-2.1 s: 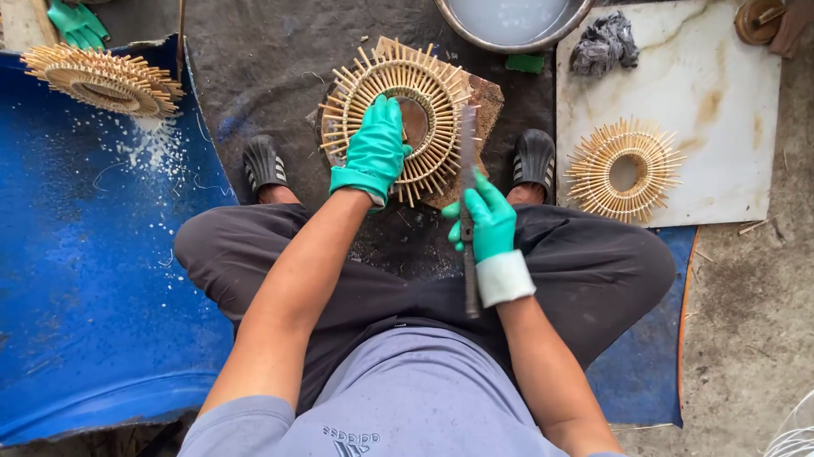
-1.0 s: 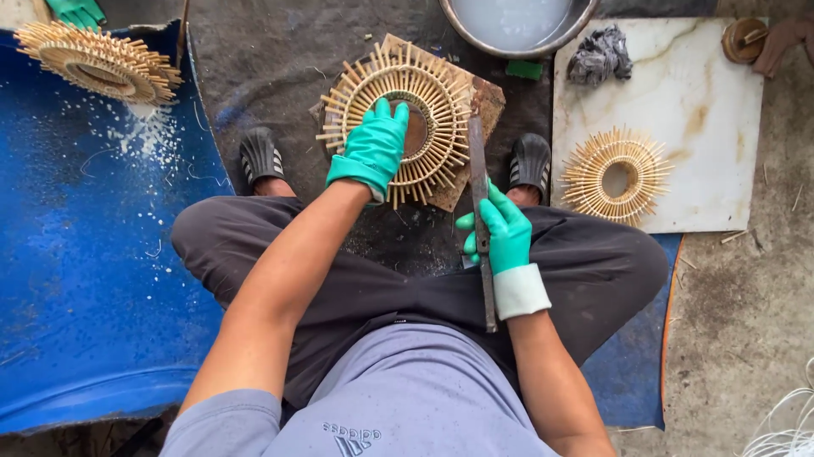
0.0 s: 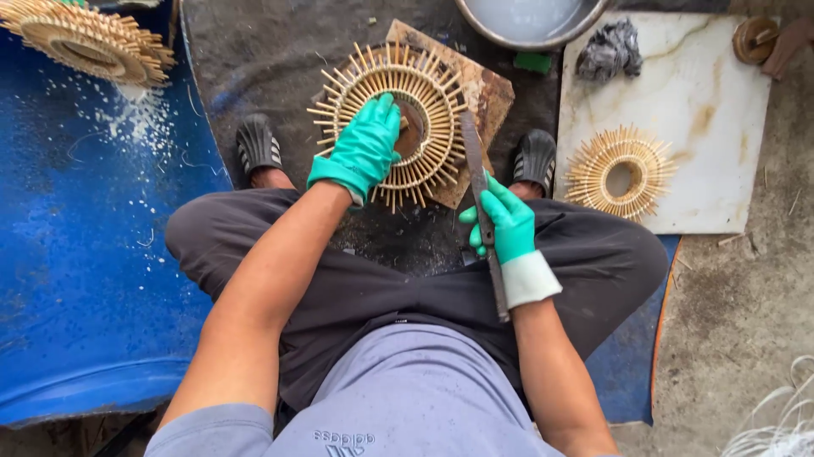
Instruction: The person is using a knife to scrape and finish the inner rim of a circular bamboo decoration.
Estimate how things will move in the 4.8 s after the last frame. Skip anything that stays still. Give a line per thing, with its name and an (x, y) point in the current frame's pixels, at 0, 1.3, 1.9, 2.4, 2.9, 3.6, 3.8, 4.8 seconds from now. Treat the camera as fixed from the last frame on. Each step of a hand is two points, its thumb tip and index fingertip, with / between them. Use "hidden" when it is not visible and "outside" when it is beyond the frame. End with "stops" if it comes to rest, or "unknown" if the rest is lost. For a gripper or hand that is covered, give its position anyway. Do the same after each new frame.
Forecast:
large bamboo sunburst frame with brown center: (393, 126) (395, 120) (384, 114) (383, 113) (387, 123) (387, 128) (383, 130) (384, 136)
long dark knife: (485, 216) (499, 215) (514, 172) (500, 166) (508, 187) (537, 77) (479, 115) (492, 43)
left hand: (395, 153)/(395, 100) (396, 155)/(395, 103) (390, 133)/(390, 94) (389, 131)/(395, 95) (388, 136)/(408, 111) (397, 165)/(394, 114) (408, 165)/(388, 116) (379, 67)/(373, 72)
right hand: (487, 197)/(485, 175) (513, 194)/(507, 169) (484, 143)/(475, 130) (474, 141)/(465, 134) (476, 149)/(471, 141) (503, 97)/(516, 120) (475, 132)/(495, 138) (401, 79)/(428, 84)

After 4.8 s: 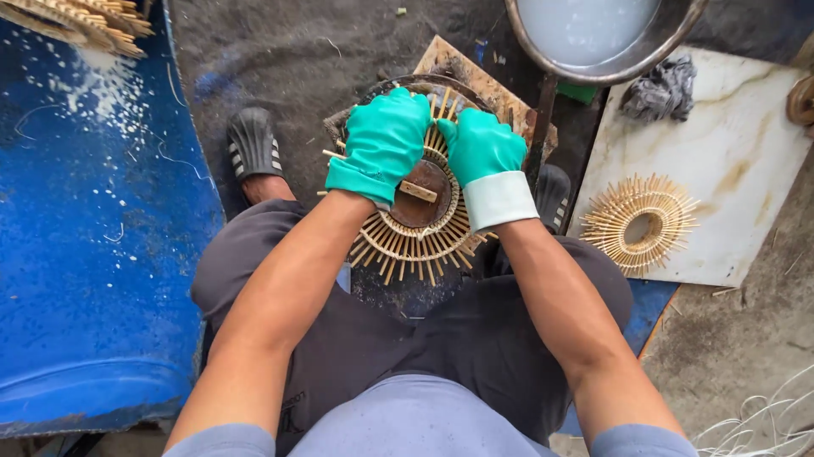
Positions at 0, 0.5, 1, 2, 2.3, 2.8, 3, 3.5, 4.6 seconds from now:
large bamboo sunburst frame with brown center: (415, 187) (431, 187) (422, 185) (436, 183) (438, 181) (438, 180) (436, 177) (444, 182) (464, 165)
left hand: (420, 111)/(412, 115) (421, 142)/(399, 127) (424, 175)/(392, 107) (361, 133)/(344, 98) (413, 203)/(384, 118) (429, 148)/(418, 137) (429, 145)/(416, 131) (422, 160)/(409, 136) (417, 198)/(431, 139)
right hand: (441, 126)/(468, 134) (503, 103)/(528, 130) (495, 115)/(526, 137) (532, 83)/(551, 119) (484, 127)/(510, 150) (463, 161)/(489, 186) (463, 154)/(484, 180) (468, 195)/(501, 190) (668, 57)/(628, 88)

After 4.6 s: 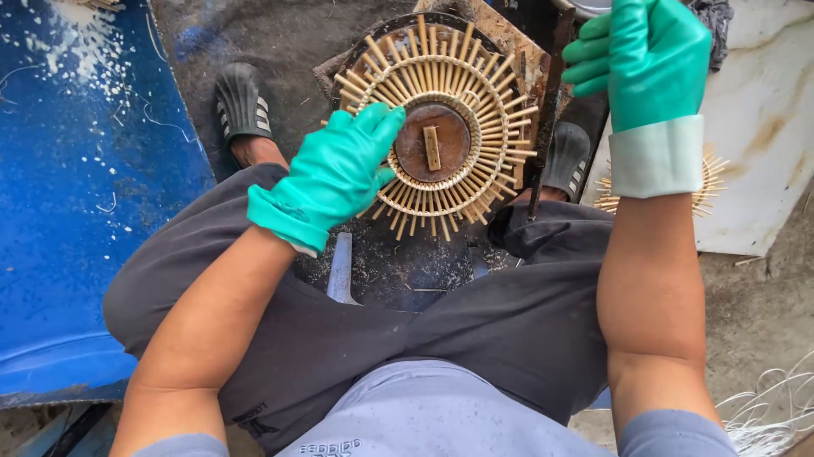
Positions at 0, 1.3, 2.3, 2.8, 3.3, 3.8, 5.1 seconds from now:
large bamboo sunburst frame with brown center: (432, 133) (425, 135) (384, 102) (400, 90) (398, 90) (404, 102) (333, 96)
left hand: (387, 172)/(396, 108) (381, 141)/(378, 96) (263, 116)/(252, 89) (312, 108)/(309, 87) (309, 112)/(305, 93) (403, 144)/(392, 74) (303, 115)/(298, 97)
right hand: outside/(592, 40) (504, 76)/(505, 111) (509, 78)/(500, 76) (459, 74)/(490, 70) (457, 81)/(488, 66) (457, 88)/(491, 68) (516, 72)/(506, 36)

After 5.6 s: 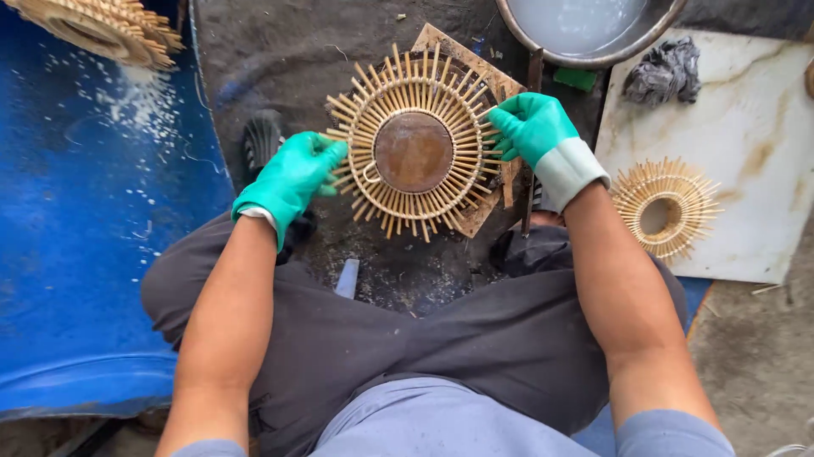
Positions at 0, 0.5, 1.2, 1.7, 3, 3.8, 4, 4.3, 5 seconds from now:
large bamboo sunburst frame with brown center: (413, 146) (396, 148) (390, 117) (392, 109) (397, 116) (389, 106) (394, 105) stops
long dark knife: (530, 142) (530, 142) (530, 142) (530, 142) (530, 142) (530, 142) (530, 142) (530, 142) (556, 108)
short flat wooden stick: (507, 173) (507, 173) (507, 173) (507, 173) (507, 173) (507, 173) (507, 173) (507, 173) (544, 130)
left hand: (337, 137)/(337, 139) (355, 165)/(334, 130) (411, 160)/(364, 106) (417, 153)/(367, 97) (405, 148)/(367, 103) (403, 141)/(352, 84) (402, 136)/(347, 86) (369, 123)/(339, 101) (375, 89)/(351, 68)
right hand: (493, 111)/(493, 116) (541, 69)/(543, 79) (429, 93)/(461, 104) (430, 102)/(461, 106) (478, 77)/(505, 107) (462, 134)/(494, 157) (462, 131)/(498, 144) (518, 106)/(543, 129) (547, 122)/(549, 129)

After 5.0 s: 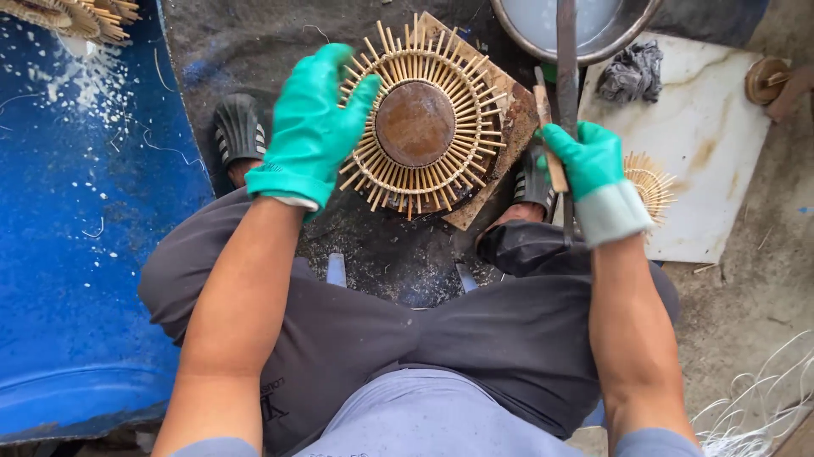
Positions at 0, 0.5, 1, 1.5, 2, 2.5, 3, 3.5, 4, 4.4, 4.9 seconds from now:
long dark knife: (567, 121) (593, 126) (617, 154) (581, 133) (578, 138) (546, 137) (572, 144) (539, 130) (553, 122) (542, 129) (562, 129)
short flat wooden stick: (549, 140) (489, 129) (485, 123) (517, 129) (525, 143) (510, 150) (530, 138) (504, 143) (512, 136) (509, 137) (521, 136)
left hand: (374, 83)/(345, 53) (411, 45)/(409, 46) (431, 85)/(431, 72) (461, 116)/(465, 100) (413, 159)/(437, 100) (422, 168)/(411, 87) (418, 163)/(403, 90) (421, 158)/(419, 87) (414, 161)/(423, 101) (426, 158)/(417, 88) (415, 161)/(424, 97)
right hand: (548, 128)/(547, 135) (567, 134)/(563, 121) (555, 145)/(552, 125) (520, 141)/(514, 137) (531, 153)/(533, 156) (513, 155)/(524, 155) (536, 154)/(526, 162) (510, 146)/(524, 149) (522, 142)/(542, 154) (512, 143)/(525, 150) (528, 142)/(541, 152)

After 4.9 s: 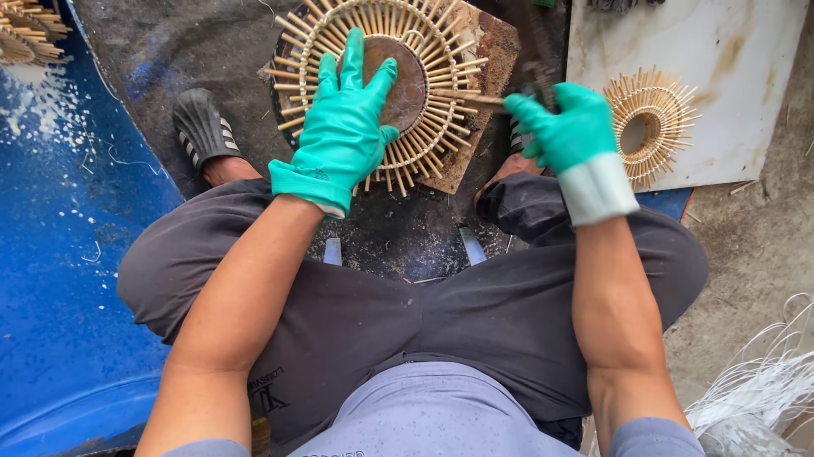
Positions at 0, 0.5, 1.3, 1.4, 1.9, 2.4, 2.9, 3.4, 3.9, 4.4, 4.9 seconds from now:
long dark knife: (541, 83) (605, 151) (592, 144) (602, 127) (545, 82) (583, 70) (539, 75) (541, 93) (498, 217) (576, 78) (531, 74)
short flat wooden stick: (486, 100) (457, 140) (455, 141) (450, 146) (491, 104) (510, 94) (483, 99) (494, 105) (471, 219) (507, 105) (480, 94)
left hand: (392, 136)/(390, 64) (400, 129)/(400, 65) (398, 132)/(405, 71) (395, 136)/(406, 73) (408, 136)/(393, 56) (398, 138)/(394, 64) (399, 145)/(396, 64) (397, 148)/(403, 72) (399, 147)/(405, 68) (401, 146)/(395, 62) (400, 143)/(394, 58)
right hand: (510, 100)/(527, 109) (500, 125)/(491, 112) (468, 119)/(462, 109) (483, 128)/(482, 115) (502, 97)/(518, 106) (532, 88)/(546, 96) (502, 89)/(519, 96) (512, 85)/(513, 93) (502, 192)/(465, 203) (532, 94)/(552, 90) (496, 85)/(524, 81)

